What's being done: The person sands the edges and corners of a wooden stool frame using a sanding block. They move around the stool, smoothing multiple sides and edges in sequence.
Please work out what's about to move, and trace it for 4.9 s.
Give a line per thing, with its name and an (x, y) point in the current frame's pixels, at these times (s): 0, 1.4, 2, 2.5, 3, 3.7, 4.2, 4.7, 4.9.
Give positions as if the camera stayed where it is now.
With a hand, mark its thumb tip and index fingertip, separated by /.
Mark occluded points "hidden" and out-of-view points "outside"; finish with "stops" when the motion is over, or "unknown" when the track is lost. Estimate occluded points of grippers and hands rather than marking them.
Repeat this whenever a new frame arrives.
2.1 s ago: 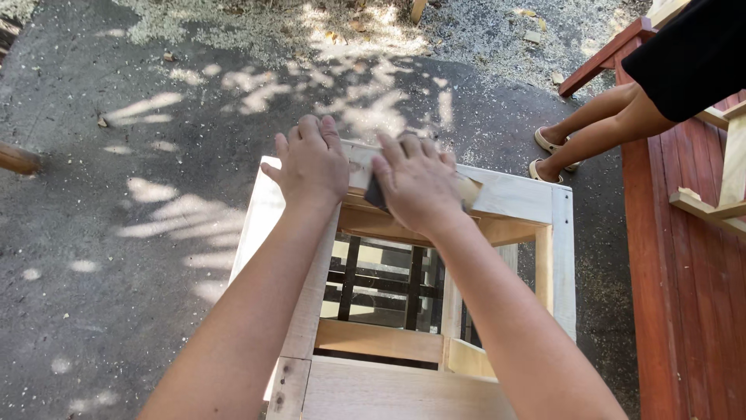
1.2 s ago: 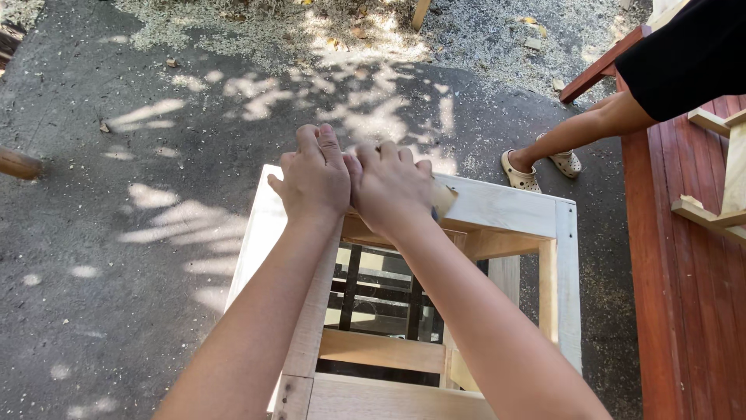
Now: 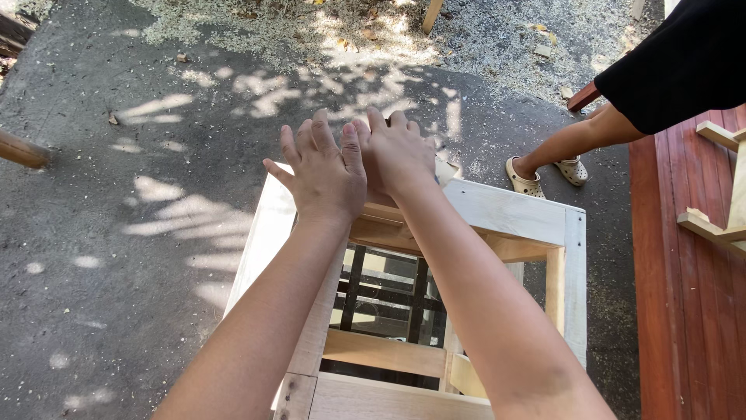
folded sandpaper, dark grit with tan backing: (408, 169) (487, 221) (400, 194) (386, 169) (384, 158) (395, 169) (396, 160) (404, 171) (411, 196)
left hand: (352, 131)/(318, 115) (348, 135)/(319, 121) (327, 132)/(299, 109) (311, 147)/(281, 135) (333, 192)/(292, 160) (334, 200)/(301, 158) (333, 200)/(298, 157) (335, 199)/(302, 155) (338, 200)/(304, 156)
right hand: (357, 125)/(368, 121) (452, 178)/(454, 161) (336, 160)/(345, 131) (329, 144)/(338, 114) (338, 135)/(351, 101) (342, 145)/(345, 109) (356, 131)/(369, 100) (362, 137)/(374, 104) (363, 159)/(370, 123)

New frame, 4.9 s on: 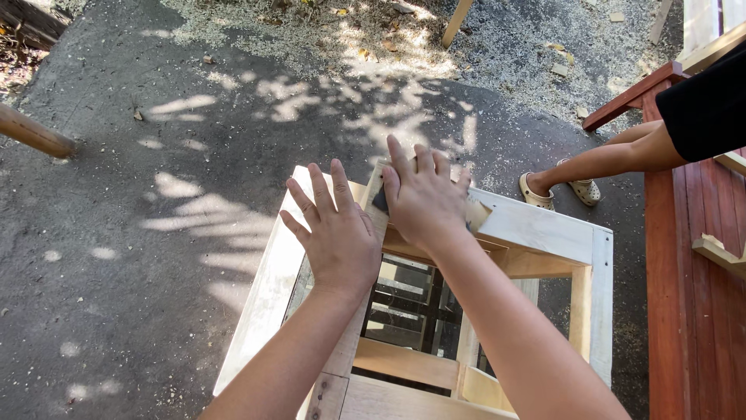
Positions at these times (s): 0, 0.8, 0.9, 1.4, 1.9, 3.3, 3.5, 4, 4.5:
folded sandpaper, dark grit with tan backing: (431, 207) (481, 214) (536, 222) (484, 214) (406, 163) (389, 155) (385, 165) (367, 151) (365, 156)
left hand: (360, 206)/(331, 161) (354, 208)/(326, 166) (355, 207)/(329, 166) (348, 205)/(321, 165) (351, 205)/(324, 161) (409, 204)/(384, 148) (396, 244)/(387, 169) (377, 207)/(382, 163) (393, 161)/(372, 136)
right hand: (387, 168)/(394, 133) (428, 200)/(439, 159) (478, 206)/(491, 166) (429, 190)/(439, 157) (348, 136)/(365, 108) (399, 144)/(404, 134) (416, 165)/(423, 157) (454, 182)/(456, 178) (457, 179)/(459, 183)

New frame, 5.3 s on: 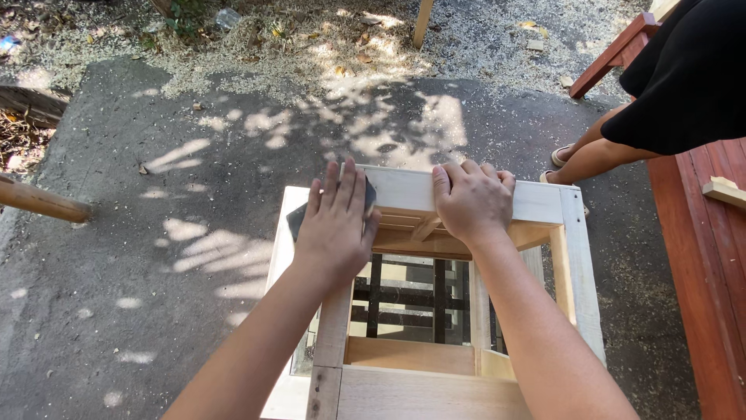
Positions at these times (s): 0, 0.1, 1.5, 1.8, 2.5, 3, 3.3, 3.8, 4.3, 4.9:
folded sandpaper, dark grit with tan backing: (331, 210) (330, 225) (341, 200) (327, 221) (331, 257) (316, 270) (334, 192) (338, 211) (339, 216) (330, 238)
left hand: (376, 215)/(355, 170) (378, 224)/(362, 179) (376, 199)/(347, 159) (372, 216)/(346, 172) (363, 266)/(338, 221) (347, 284)/(318, 242) (373, 185)/(349, 147) (382, 207)/(370, 167) (379, 215)/(363, 175) (365, 241)/(349, 199)
right hand: (439, 167)/(444, 174) (440, 171)/(444, 175) (436, 172)/(441, 175) (433, 174)/(437, 177) (426, 163)/(431, 156) (389, 279)/(395, 265) (402, 280)/(410, 301) (427, 299)/(437, 319) stops

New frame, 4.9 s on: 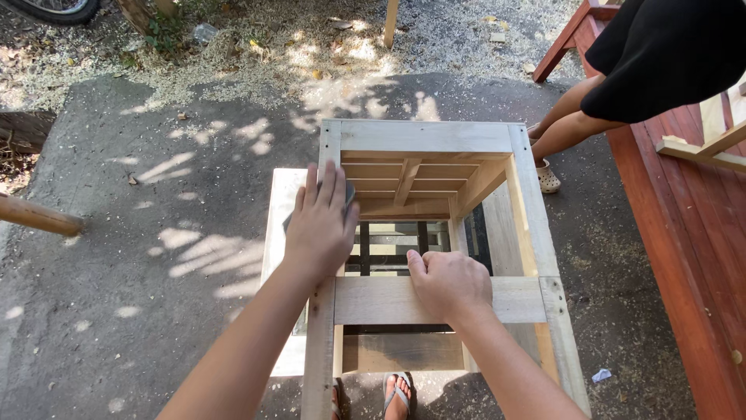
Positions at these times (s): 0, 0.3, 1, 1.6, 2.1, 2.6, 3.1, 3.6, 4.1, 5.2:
folded sandpaper, dark grit with tan backing: (319, 208) (309, 188) (298, 190) (306, 246) (307, 187) (288, 206) (293, 186) (290, 207) (295, 238) (302, 243)
left hand: (352, 207)/(334, 171) (336, 199)/(333, 173) (344, 212)/(339, 199) (336, 259)/(344, 233) (331, 215)/(338, 195) (333, 224)/(329, 210) (337, 215)/(336, 199) (331, 226)/(327, 212) (319, 257)/(316, 215) (343, 261)/(335, 217)
right hand: (413, 251)/(422, 273) (408, 253)/(417, 273) (407, 254)/(416, 274) (406, 254)/(418, 271) (409, 257)/(420, 276) (408, 258)/(416, 273) (407, 258)/(416, 273) (407, 259)/(416, 275) (395, 239)/(396, 240) (381, 193)/(388, 208)

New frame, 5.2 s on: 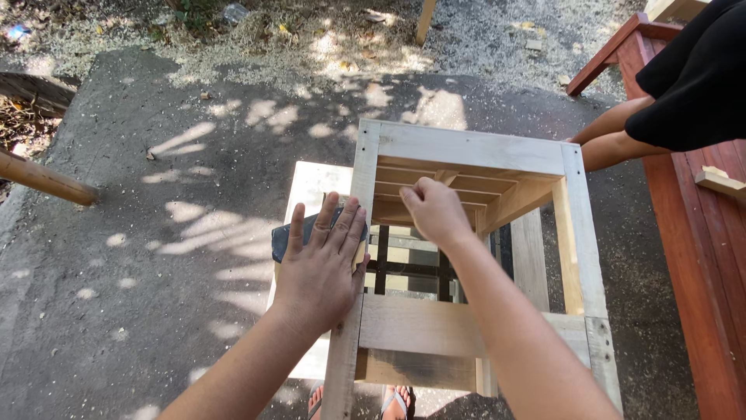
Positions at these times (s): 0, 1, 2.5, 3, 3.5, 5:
folded sandpaper, dark grit with tan backing: (318, 243) (323, 194) (343, 191) (350, 146) (350, 153) (347, 211)
left hand: (359, 266)/(355, 219) (371, 218)/(376, 187) (374, 208)/(357, 164) (379, 152)/(358, 120) (377, 160)/(353, 128) (382, 219)/(348, 167)
right hand: (404, 198)/(410, 215) (441, 272)/(447, 295) (442, 276)/(450, 297) (446, 280)/(454, 306) (445, 284)/(451, 302) (444, 266)/(451, 282)

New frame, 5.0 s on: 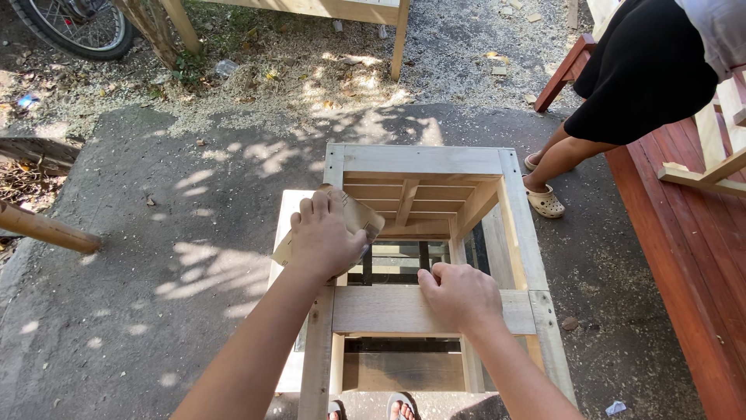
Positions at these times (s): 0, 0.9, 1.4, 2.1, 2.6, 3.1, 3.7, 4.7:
folded sandpaper, dark grit with tan backing: (331, 230) (323, 247) (328, 256) (332, 220) (325, 228) (327, 233) (325, 223) (315, 238)
left hand: (364, 234)/(329, 190) (347, 225)/(296, 199) (345, 232)/(299, 210) (339, 199)/(332, 180) (357, 240)/(322, 188) (339, 253)/(329, 211) (358, 209)/(332, 179) (359, 237)/(341, 202)
right hand: (424, 272)/(433, 287) (421, 278)/(433, 295) (423, 281)/(435, 299) (423, 278)/(435, 293) (424, 278)/(434, 292) (425, 278)/(435, 293) (429, 287)/(439, 307) (428, 286)/(442, 306)

